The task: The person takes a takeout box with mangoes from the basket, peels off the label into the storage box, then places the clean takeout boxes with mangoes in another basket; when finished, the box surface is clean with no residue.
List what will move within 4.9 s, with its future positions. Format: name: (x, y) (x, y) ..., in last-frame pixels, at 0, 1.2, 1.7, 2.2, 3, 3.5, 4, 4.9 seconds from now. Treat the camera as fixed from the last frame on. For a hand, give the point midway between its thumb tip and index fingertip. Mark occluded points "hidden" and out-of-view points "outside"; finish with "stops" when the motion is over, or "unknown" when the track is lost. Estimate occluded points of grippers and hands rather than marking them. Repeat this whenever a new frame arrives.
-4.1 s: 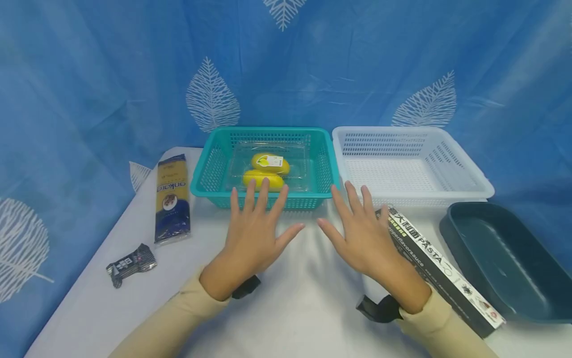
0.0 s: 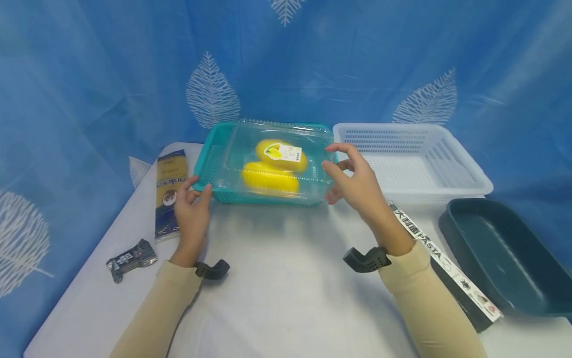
clear plastic takeout box with mangoes: (275, 162) (312, 246) (317, 245) stops
white and yellow sticker label: (283, 152) (317, 240) stops
left hand: (204, 180) (203, 181) (204, 181) (202, 181) (283, 238) stops
right hand: (326, 155) (363, 243) (363, 242) (363, 242) (363, 242) (366, 237) (369, 229) (329, 241)

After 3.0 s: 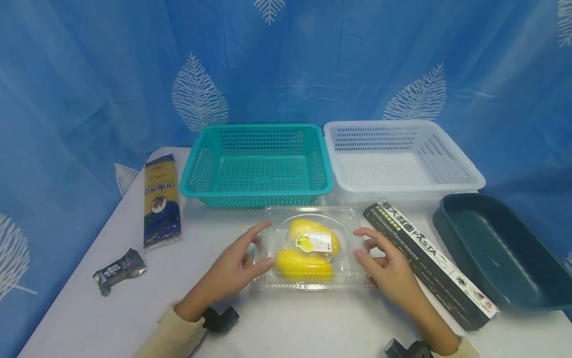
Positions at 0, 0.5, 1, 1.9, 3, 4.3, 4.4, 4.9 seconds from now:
white and yellow sticker label: (314, 243) (314, 243) (314, 243) (313, 242) (312, 240) (482, 219) (487, 224) (482, 240)
right hand: (357, 243) (359, 237) (362, 229) (322, 243) (323, 240) (500, 222) (508, 227) (508, 241)

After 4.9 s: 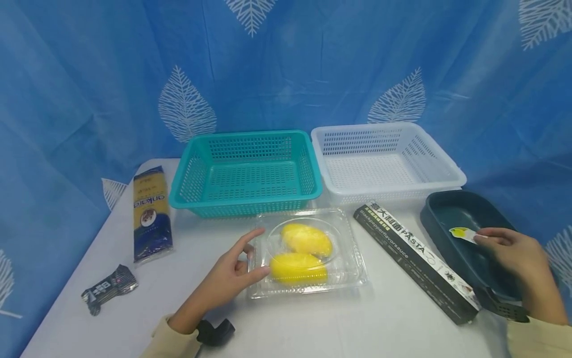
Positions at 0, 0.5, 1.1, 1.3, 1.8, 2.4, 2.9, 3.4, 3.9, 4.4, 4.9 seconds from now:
clear plastic takeout box with mangoes: (304, 252) (304, 252) (303, 252) (304, 252) (304, 252) (305, 251) (303, 251) (312, 258) (317, 234) (329, 191) (342, 163)
left hand: (268, 250) (268, 250) (268, 250) (268, 249) (268, 249) (268, 248) (266, 250) (267, 252) (269, 224) (279, 181) (299, 152)
right hand: (489, 234) (497, 239) (507, 194) (495, 182) (454, 182) (445, 179) stops

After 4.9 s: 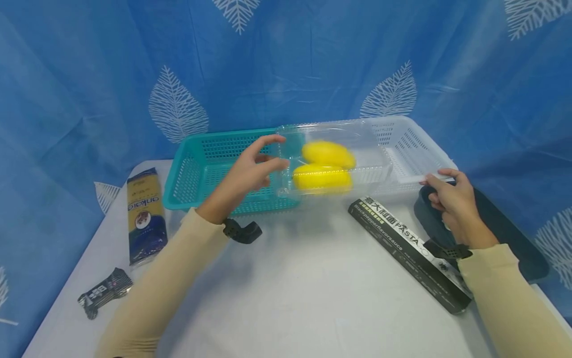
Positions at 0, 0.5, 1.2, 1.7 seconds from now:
clear plastic takeout box with mangoes: (333, 159) (355, 143) (376, 150) (379, 154)
left hand: (290, 149) (319, 130) (351, 137) (351, 144)

